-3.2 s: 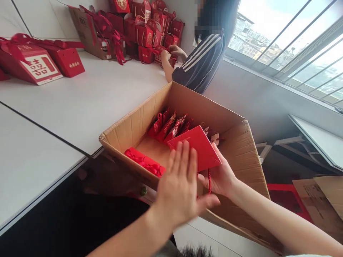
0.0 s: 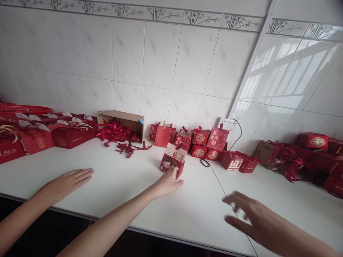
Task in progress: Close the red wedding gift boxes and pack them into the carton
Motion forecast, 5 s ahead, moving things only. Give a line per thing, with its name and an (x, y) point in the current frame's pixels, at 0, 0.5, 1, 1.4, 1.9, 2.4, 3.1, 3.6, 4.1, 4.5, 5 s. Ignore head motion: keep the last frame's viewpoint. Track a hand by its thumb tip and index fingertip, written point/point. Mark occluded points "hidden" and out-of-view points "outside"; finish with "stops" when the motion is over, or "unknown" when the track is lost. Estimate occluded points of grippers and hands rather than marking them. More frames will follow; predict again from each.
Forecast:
red gift box with cartoon couple: (173, 161) (179, 167) (180, 177) (180, 179) (180, 179) (182, 180) (182, 179) (187, 162) (182, 163) (188, 162) (190, 163)
left hand: (184, 175)/(182, 171) (179, 153)/(179, 154) (187, 158)/(183, 150) (185, 157)/(183, 159) (184, 160)/(187, 158) (185, 161)/(188, 158) (182, 161)/(188, 153) (184, 167)/(184, 152) (171, 148)/(175, 153) (178, 153)/(181, 156) (181, 155)/(183, 157)
right hand: (227, 216)/(222, 206) (189, 151)/(187, 154) (188, 162)/(187, 164) (185, 163)/(186, 165) (185, 164)/(186, 165) (185, 164)/(185, 163) (185, 165)/(186, 164) (205, 155)/(205, 154) (192, 157)/(189, 159) (193, 159)/(191, 162) (192, 157)/(188, 160)

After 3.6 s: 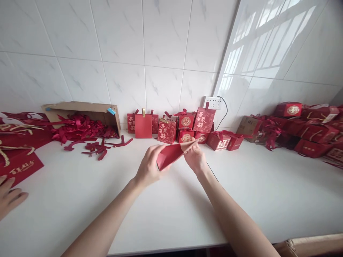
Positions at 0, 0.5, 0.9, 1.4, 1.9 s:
left hand: (168, 161)/(166, 144) (149, 141)/(157, 146) (157, 147)/(163, 148) (162, 149)/(165, 150) (171, 164)/(169, 152)
right hand: (191, 143)/(191, 141) (177, 147)/(174, 150) (178, 149)/(177, 152) (177, 147)/(173, 151) (184, 143)/(178, 149)

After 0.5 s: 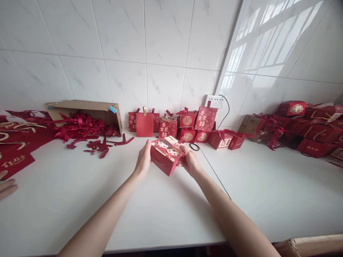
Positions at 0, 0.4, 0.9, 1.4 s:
red gift box with cartoon couple: (167, 155) (174, 153) stops
left hand: (151, 140)/(159, 145) (159, 145)/(165, 147) (163, 148)/(167, 148) (173, 163)/(171, 151)
right hand: (179, 146)/(176, 148) (180, 148)/(178, 151) (178, 146)/(175, 150) (186, 141)/(179, 148)

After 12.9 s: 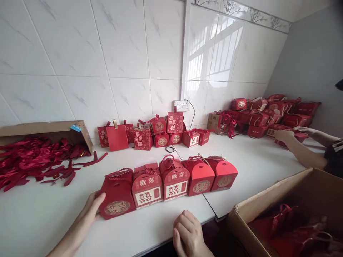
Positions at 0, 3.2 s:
dark red gift box with gold emblem and cord handle: (117, 195) (237, 150)
left hand: (105, 190)/(107, 190) (149, 175)/(149, 174)

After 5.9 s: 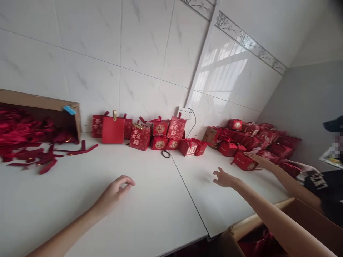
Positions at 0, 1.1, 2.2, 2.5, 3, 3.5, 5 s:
red gift box with ribbon bow: (188, 147) (188, 147) (188, 147) (185, 151) (134, 157) (130, 163) (133, 165)
left hand: (131, 185)/(133, 188) (130, 195)/(135, 200) (130, 188)/(134, 193) (131, 187)/(134, 192) (125, 158)/(116, 152) (124, 163)/(126, 152) (122, 159)/(116, 169)
right hand: (213, 180)/(211, 176) (139, 157)/(138, 153) unknown

